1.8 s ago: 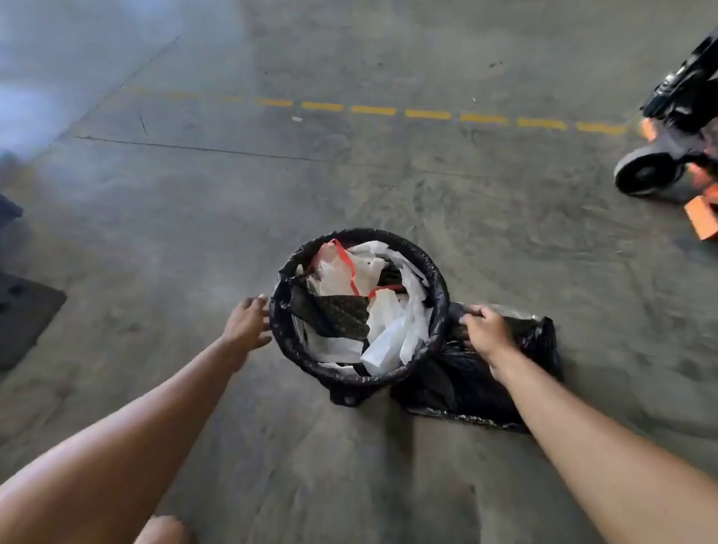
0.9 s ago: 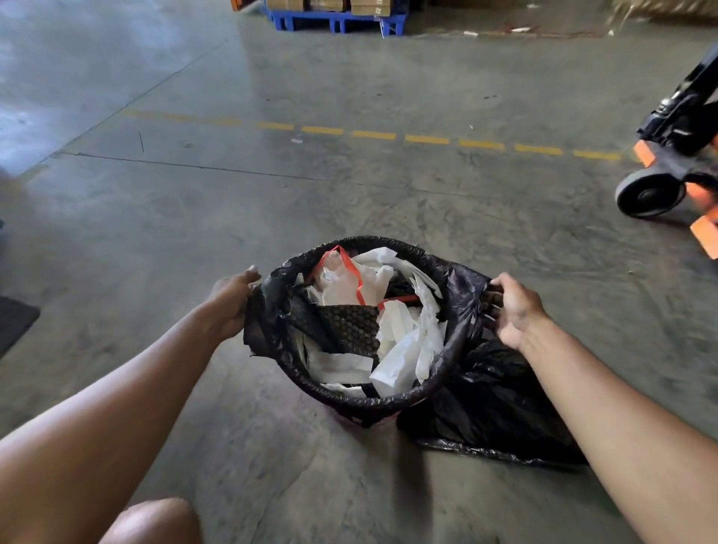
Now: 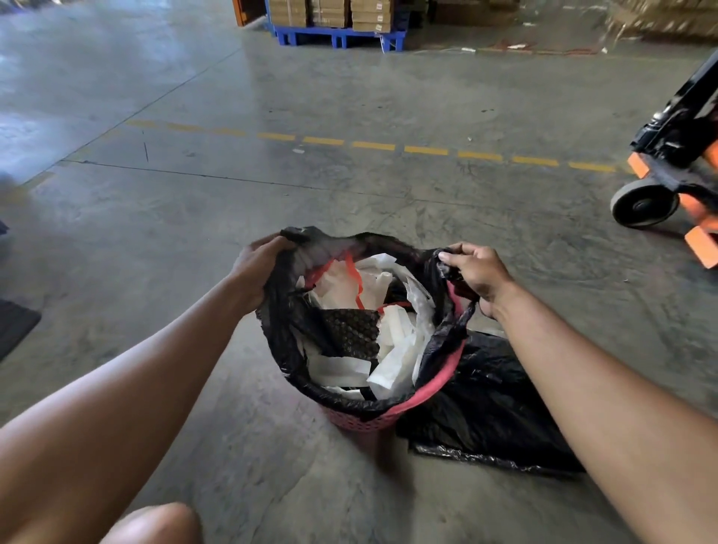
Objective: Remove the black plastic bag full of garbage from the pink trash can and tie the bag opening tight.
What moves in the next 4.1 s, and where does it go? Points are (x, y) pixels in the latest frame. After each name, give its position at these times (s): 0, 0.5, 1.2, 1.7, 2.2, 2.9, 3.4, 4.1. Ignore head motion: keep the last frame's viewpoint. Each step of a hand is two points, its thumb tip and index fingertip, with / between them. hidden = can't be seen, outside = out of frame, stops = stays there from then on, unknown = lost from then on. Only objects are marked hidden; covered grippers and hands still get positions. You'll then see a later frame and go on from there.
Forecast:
full black garbage bag: (359, 323) (362, 340) (363, 336) (365, 329) (379, 343) stops
left hand: (293, 249)/(301, 245) (267, 314)/(263, 320) (230, 316)/(240, 314) (338, 222)/(333, 220) (418, 279)/(425, 290) (384, 253)/(401, 271) (385, 296)/(392, 289) (369, 295)/(375, 309)
right hand: (441, 259)/(442, 258) (475, 350)/(475, 350) (520, 303)/(522, 313) (438, 246)/(443, 251) (424, 263)/(423, 261) (423, 293)/(425, 291) (416, 273)/(393, 244) (390, 283)/(379, 278)

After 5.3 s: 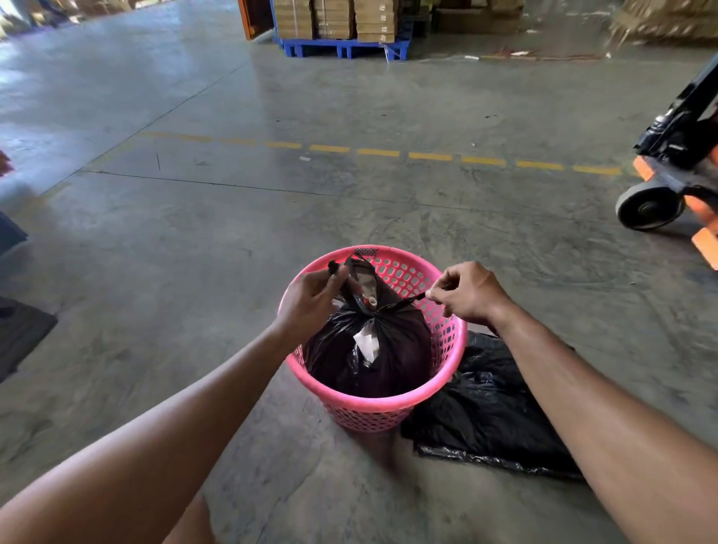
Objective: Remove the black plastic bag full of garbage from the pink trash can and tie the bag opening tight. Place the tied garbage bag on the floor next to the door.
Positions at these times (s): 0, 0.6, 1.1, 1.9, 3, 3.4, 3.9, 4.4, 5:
full black garbage bag: (368, 342) (370, 345) (372, 347) (357, 350) (380, 344) (372, 327) (146, 142) outside outside
left hand: (347, 265)/(357, 289) (395, 278)/(380, 298) (366, 278)/(379, 289) (356, 300)/(375, 289) (375, 326)/(373, 306) (381, 252)/(371, 241) outside outside outside
right hand: (428, 294)/(434, 299) (403, 276)/(395, 257) (402, 304)/(402, 301) (377, 304)/(377, 298) (450, 341)/(464, 324) (428, 317)/(455, 291) (259, 251)/(333, 123) (8, 316)/(6, 195) outside

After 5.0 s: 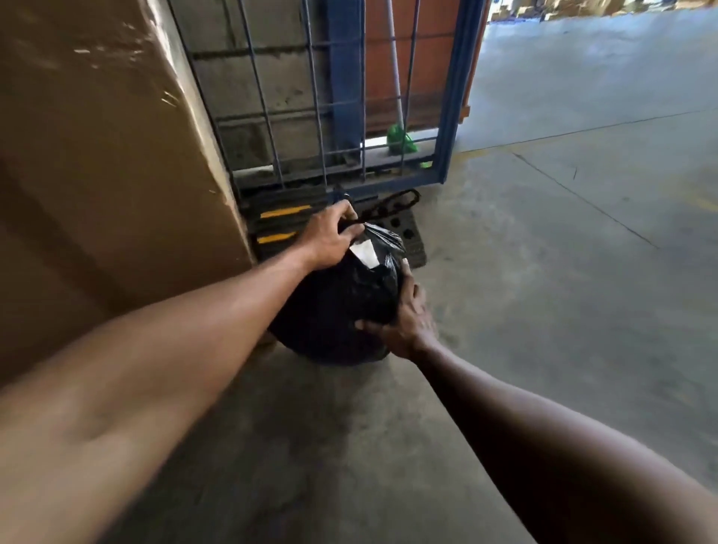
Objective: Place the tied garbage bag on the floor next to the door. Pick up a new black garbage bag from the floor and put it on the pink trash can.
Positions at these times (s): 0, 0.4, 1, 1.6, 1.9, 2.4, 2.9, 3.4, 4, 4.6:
full black garbage bag: (340, 297) (319, 275) (319, 271) hidden hidden hidden hidden hidden hidden hidden
left hand: (358, 230)/(350, 227) (323, 327)/(312, 281) (476, 291)/(486, 271) unknown
right hand: (355, 323)/(404, 260) (328, 312)/(350, 265) (506, 313)/(501, 308) unknown

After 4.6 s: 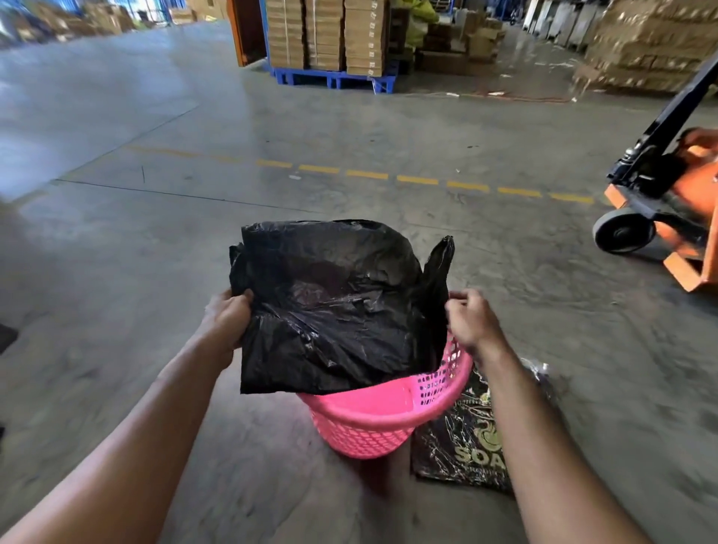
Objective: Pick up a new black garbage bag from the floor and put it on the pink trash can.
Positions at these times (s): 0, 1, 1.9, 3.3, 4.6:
new black garbage bag: (339, 308) (368, 344) (373, 309) (385, 399) (376, 361)
left hand: (251, 292)/(260, 288) (324, 329)/(310, 297) (327, 270)/(323, 262) (197, 449)/(266, 424) (259, 298)/(264, 306)
right hand: (449, 306)/(445, 308) (429, 358)/(429, 347) (432, 271)/(431, 270) (517, 389)/(522, 336) (486, 307)/(482, 313)

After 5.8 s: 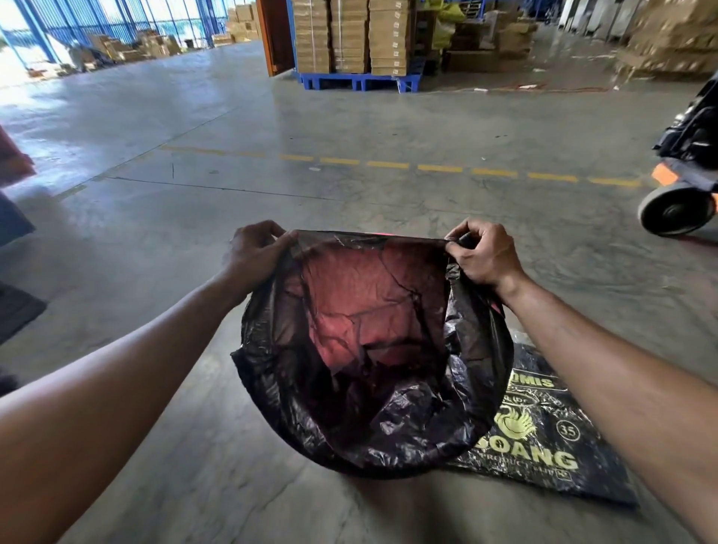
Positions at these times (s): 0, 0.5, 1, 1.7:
pink mesh trash can: (376, 353) (377, 362) (369, 369) (369, 371)
left hand: (297, 229)/(289, 245) (314, 256)/(309, 264) (293, 277)/(305, 297) (247, 282)/(252, 306)
right hand: (446, 243)/(448, 243) (439, 257)/(440, 272) (448, 307)/(469, 302) (496, 292)/(486, 309)

